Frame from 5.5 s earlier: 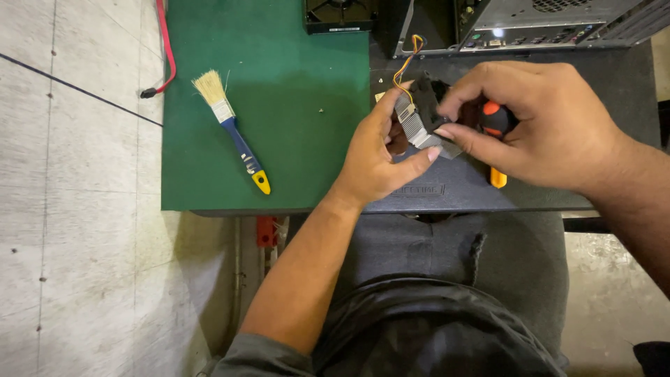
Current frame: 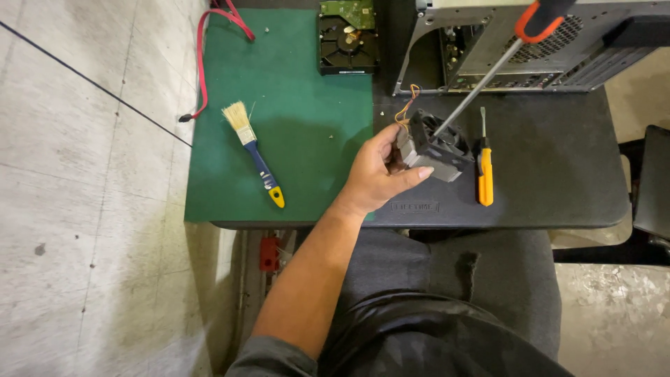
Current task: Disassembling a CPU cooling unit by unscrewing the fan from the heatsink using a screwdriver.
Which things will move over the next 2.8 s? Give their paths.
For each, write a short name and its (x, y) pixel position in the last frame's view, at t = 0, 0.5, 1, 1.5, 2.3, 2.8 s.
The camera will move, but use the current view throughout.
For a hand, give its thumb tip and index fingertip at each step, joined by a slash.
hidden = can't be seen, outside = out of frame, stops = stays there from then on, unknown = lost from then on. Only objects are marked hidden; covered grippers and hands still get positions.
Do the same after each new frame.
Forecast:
CPU cooler with black fan and silver heatsink: (433, 148) (434, 152) (423, 149) (416, 148) (435, 150) (503, 182)
long screwdriver with black and orange handle: hidden hidden hidden (472, 169) (493, 167) (576, 194)
left hand: (437, 169)/(423, 132) (437, 172)/(425, 128) (411, 162)/(413, 127) (397, 152)/(403, 150) (423, 174)/(420, 147) (506, 230)/(488, 137)

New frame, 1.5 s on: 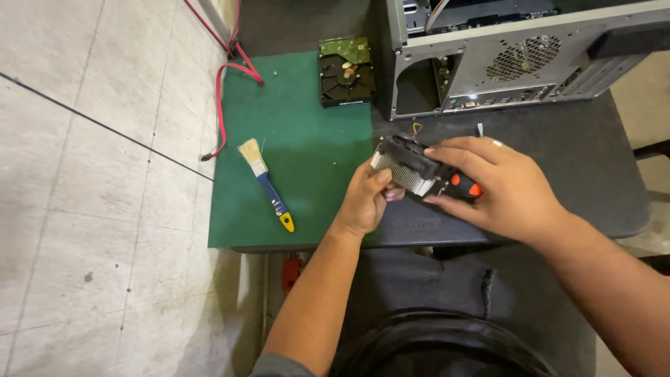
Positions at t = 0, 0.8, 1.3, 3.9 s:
CPU cooler with black fan and silver heatsink: (408, 168) (427, 168) (481, 197) (390, 203)
long screwdriver with black and orange handle: (461, 184) (483, 182) (559, 204) (569, 234)
left hand: (392, 172)/(400, 169) (417, 192)/(414, 166) (476, 243)/(455, 157) (412, 198)/(370, 173)
right hand: (431, 200)/(430, 153) (461, 188)/(448, 156) (503, 217)/(508, 173) (644, 275)/(638, 229)

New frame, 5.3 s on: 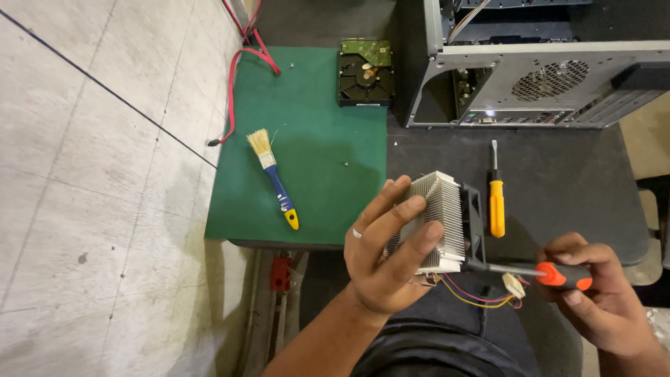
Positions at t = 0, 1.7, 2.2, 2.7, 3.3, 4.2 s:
CPU cooler with black fan and silver heatsink: (444, 225) (396, 196) (285, 203) (287, 211) (339, 210) (420, 206)
long screwdriver with black and orange handle: (539, 273) hidden hidden hidden (633, 156) (622, 172)
left hand: (445, 238)/(436, 229) (388, 182)/(385, 175) (266, 194)/(272, 188) (268, 205)/(276, 198) (324, 203)/(328, 197) (419, 200)/(413, 194)

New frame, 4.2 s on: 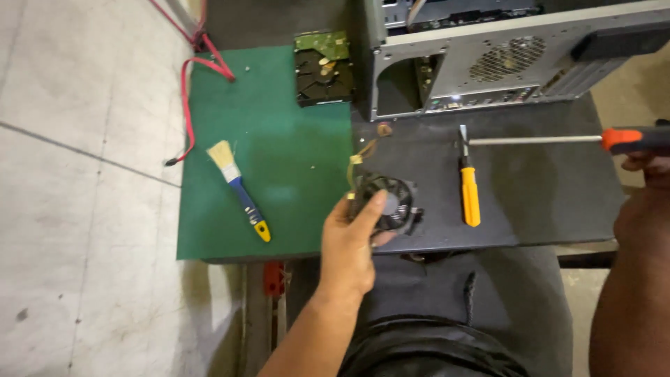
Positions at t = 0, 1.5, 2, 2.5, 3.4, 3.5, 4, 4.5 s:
CPU cooler with black fan and silver heatsink: (385, 203) (388, 219) (349, 224) (363, 222) (349, 218) (351, 217) (346, 218) (338, 221)
long screwdriver with black and orange handle: (597, 139) (534, 177) (543, 201) (556, 237) (515, 231) (514, 236) (490, 236) (473, 239)
left hand: (382, 197)/(378, 190) (391, 212)/(387, 200) (374, 222)/(327, 195) (392, 234)/(339, 206) (378, 226)/(324, 203) (377, 224)/(328, 200) (369, 227)/(323, 201) (358, 230)/(320, 205)
right hand: outside/(654, 158) (637, 194)/(624, 182) unknown

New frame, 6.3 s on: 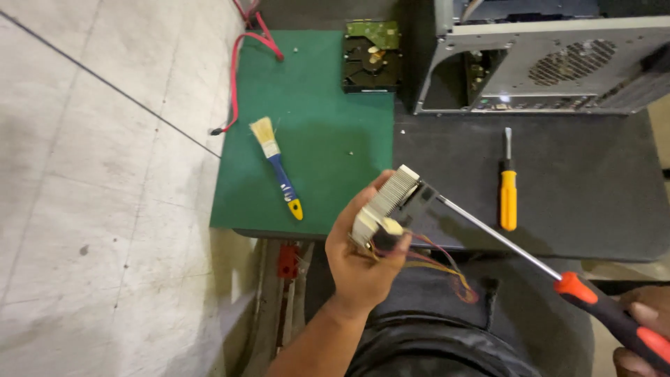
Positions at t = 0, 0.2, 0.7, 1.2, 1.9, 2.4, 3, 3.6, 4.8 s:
CPU cooler with black fan and silver heatsink: (394, 212) (391, 222) (407, 243) (399, 231) (402, 217) (405, 204) (414, 204) (404, 205) (379, 189)
long screwdriver with black and orange handle: (559, 279) (553, 274) (524, 275) (508, 286) (503, 266) (500, 250) (494, 260) (492, 258) (541, 263)
left hand: (408, 238)/(375, 194) (397, 267)/(370, 210) (401, 284)/(393, 245) (406, 266)/(367, 243) (408, 255)/(378, 233) (413, 235)/(386, 215) (422, 236)/(398, 214) (413, 232)/(389, 210) (358, 185)/(375, 167)
right hand: (636, 296)/(613, 318) (614, 316)/(604, 288) (573, 310)/(545, 293) (564, 315)/(532, 300) (545, 289)/(533, 279) (551, 263)/(554, 288) (542, 282)/(523, 289) (546, 276)/(514, 302) (600, 303)/(570, 281)

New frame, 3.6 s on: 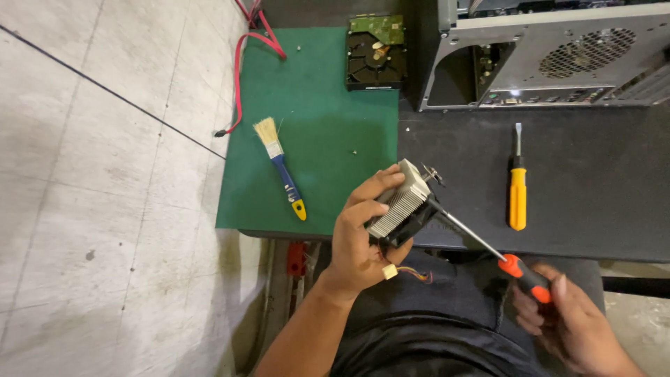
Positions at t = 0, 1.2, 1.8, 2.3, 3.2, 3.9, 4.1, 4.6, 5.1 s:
CPU cooler with black fan and silver heatsink: (404, 205) (381, 188) (389, 196) (388, 201) (399, 210) (401, 234) (418, 248) (423, 259) (424, 258)
long screwdriver with black and orange handle: (500, 257) (552, 262) (546, 261) (558, 253) (569, 260) (570, 272) (572, 275) (572, 296) (565, 287)
left hand: (414, 232)/(388, 211) (358, 184)/(377, 165) (354, 184)/(395, 173) (346, 182)/(398, 183) (398, 217)/(374, 190) (413, 260)/(384, 221) (426, 285)/(396, 247) (427, 303)/(389, 273) (433, 308)/(391, 265)
right hand: (556, 276)/(523, 301) (614, 304)/(582, 281) (624, 303)/(590, 276) (643, 297)/(595, 267) (650, 290)/(621, 267) (632, 296)/(634, 282) (624, 300)/(630, 284) (634, 314)/(634, 330) (612, 304)/(620, 305)

